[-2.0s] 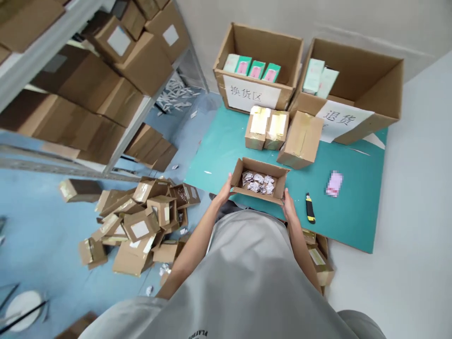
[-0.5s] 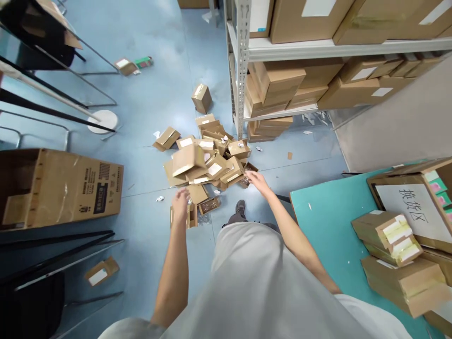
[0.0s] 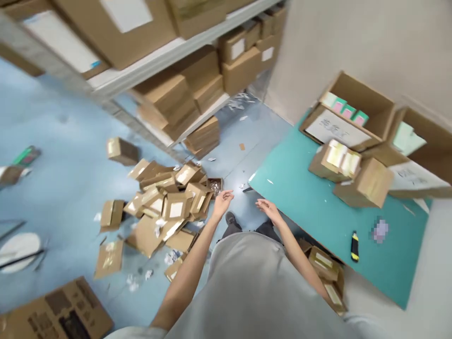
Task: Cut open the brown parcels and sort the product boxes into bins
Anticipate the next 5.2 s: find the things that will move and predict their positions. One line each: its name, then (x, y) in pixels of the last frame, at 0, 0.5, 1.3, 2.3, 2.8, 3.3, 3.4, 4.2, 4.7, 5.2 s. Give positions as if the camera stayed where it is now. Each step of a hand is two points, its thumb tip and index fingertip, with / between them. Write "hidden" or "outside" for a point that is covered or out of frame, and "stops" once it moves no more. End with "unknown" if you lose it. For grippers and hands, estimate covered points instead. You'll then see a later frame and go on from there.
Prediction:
long taped brown parcel: (366, 184) (366, 184) (354, 194) (294, 183) (248, 206) (280, 179) (284, 179) (314, 189) (320, 186) (317, 192)
left hand: (233, 196)/(233, 192) (316, 197)/(312, 192) (337, 198)/(333, 189) (278, 188)/(270, 181) (243, 234)/(234, 229) (266, 192)/(261, 186) (270, 191)/(265, 184) (298, 179)/(292, 185) (301, 178)/(296, 179) (299, 177)/(297, 179)
right hand: (257, 201)/(256, 202) (333, 205)/(329, 203) (356, 211)/(356, 209) (324, 193)/(312, 192) (272, 191)/(263, 188) (309, 184)/(301, 180) (313, 186)/(305, 182) (336, 208)/(327, 208) (341, 207)/(331, 205) (347, 207)/(337, 204)

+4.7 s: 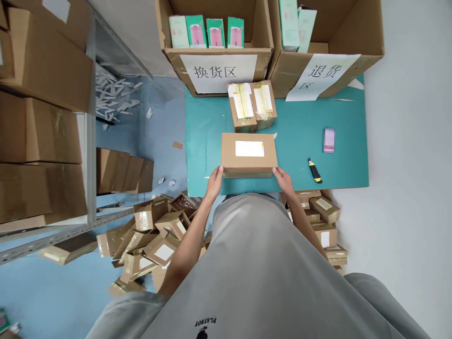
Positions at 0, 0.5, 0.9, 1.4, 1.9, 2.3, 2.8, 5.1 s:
long taped brown parcel: (249, 154) (249, 162) (248, 162) (250, 167) (247, 167) (248, 163) (246, 173) (254, 164)
left hand: (221, 166)/(223, 164) (219, 166)/(224, 164) (225, 180)/(225, 170) (223, 170)/(223, 172) (223, 185)/(224, 181) (221, 174)/(220, 172) (216, 177)/(217, 174) (242, 185)/(236, 175)
right hand: (273, 167)/(269, 164) (278, 163)/(275, 158) (273, 172)/(272, 167) (277, 165)/(273, 161) (273, 179)/(268, 176) (276, 172)/(273, 169) (276, 173)/(273, 170) (281, 174)/(274, 178)

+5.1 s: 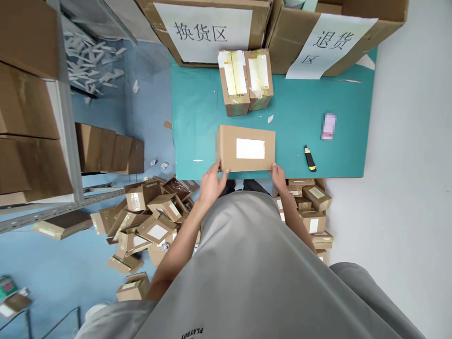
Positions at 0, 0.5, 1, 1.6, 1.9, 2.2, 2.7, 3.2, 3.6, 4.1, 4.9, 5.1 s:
long taped brown parcel: (246, 149) (215, 150) (205, 149) (235, 150) (236, 150) (237, 153) (233, 156) (233, 156) (233, 156) (236, 151) (239, 150) (240, 151)
small parcel with white label and yellow tape: (234, 82) (234, 82) (234, 82) (234, 82) (234, 82) (234, 82) (234, 82) (244, 95) (265, 80) stops
small parcel with white label and yellow tape: (259, 79) (259, 79) (259, 79) (259, 79) (259, 79) (259, 79) (259, 79) (269, 86) (291, 78) stops
black and yellow utility knife: (309, 158) (309, 158) (309, 158) (309, 158) (309, 158) (309, 158) (309, 158) (309, 158) (309, 158) (305, 156) (234, 145) (217, 151)
left hand: (230, 170)/(225, 159) (190, 167)/(190, 163) (190, 169)/(190, 167) (208, 162)/(211, 170) (201, 155)/(207, 157) (206, 153)/(206, 151) (215, 108)/(209, 103) (238, 112)/(235, 107) (257, 101)/(250, 90) (209, 143)/(192, 135) (213, 159)/(214, 142) (214, 160)/(215, 143)
right hand: (272, 161)/(266, 164) (214, 187)/(215, 175) (196, 195)/(191, 181) (259, 169)/(259, 164) (266, 156)/(265, 149) (265, 150)/(264, 146) (265, 102)/(272, 102) (270, 105)/(276, 102) (294, 109)/(302, 107) (301, 161)/(306, 158) (234, 146)/(242, 148) (218, 153)/(226, 150)

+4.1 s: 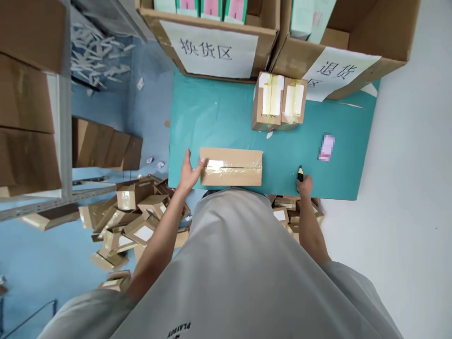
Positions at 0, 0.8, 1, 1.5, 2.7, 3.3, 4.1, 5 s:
long taped brown parcel: (232, 167) (234, 166) (236, 167) (237, 168) (234, 166) (217, 167) (251, 162) (253, 164)
black and yellow utility knife: (300, 176) (228, 167) (210, 170) (208, 168) (283, 170) (257, 179) (271, 170) (222, 181)
left hand: (204, 158)/(188, 147) (206, 176)/(210, 157) (207, 177)/(211, 158) (208, 176)/(212, 158) (212, 172)/(210, 154) (187, 169)/(181, 157) (221, 156)/(223, 144) (231, 158)/(235, 146)
right hand: (296, 180)/(302, 177) (229, 166)/(236, 167) (212, 170)/(221, 167) (211, 171)/(220, 166) (277, 172)/(279, 171) (248, 169)/(254, 177) (267, 168)/(276, 164) (228, 187)/(235, 172)

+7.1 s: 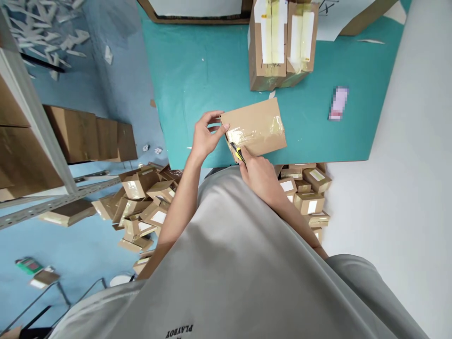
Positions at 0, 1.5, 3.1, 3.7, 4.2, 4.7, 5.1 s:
long taped brown parcel: (253, 129) (248, 129) (253, 133) (254, 133) (236, 133) (239, 127) (243, 126)
black and yellow utility knife: (239, 153) hidden (280, 157) (281, 159) (280, 144) (279, 131) (259, 124)
left hand: (232, 124)/(224, 113) (228, 119)/(224, 107) (278, 144)/(279, 131) (278, 146)/(278, 130) (214, 122)/(208, 99) (217, 133)/(204, 112) (220, 133)/(218, 122)

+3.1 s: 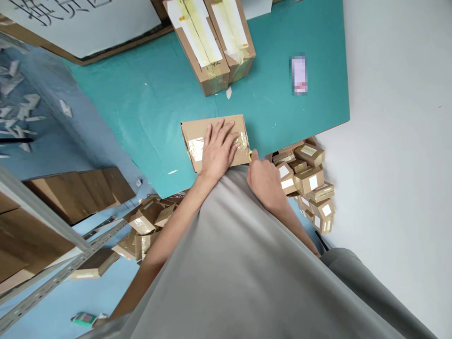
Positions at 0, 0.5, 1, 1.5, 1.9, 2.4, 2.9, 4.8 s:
long taped brown parcel: (215, 142) (216, 142) (199, 148) (203, 139) (207, 137) stops
black and yellow utility knife: (251, 155) (252, 158) (248, 142) (245, 128) (219, 131) (190, 146) (191, 141) (240, 116)
left hand: (242, 144)/(241, 130) (244, 146)/(240, 130) (170, 148)/(156, 127) (180, 156)/(161, 138) (186, 152)/(182, 141) (189, 154)/(183, 140) (187, 153)/(182, 139) (176, 139)/(177, 128)

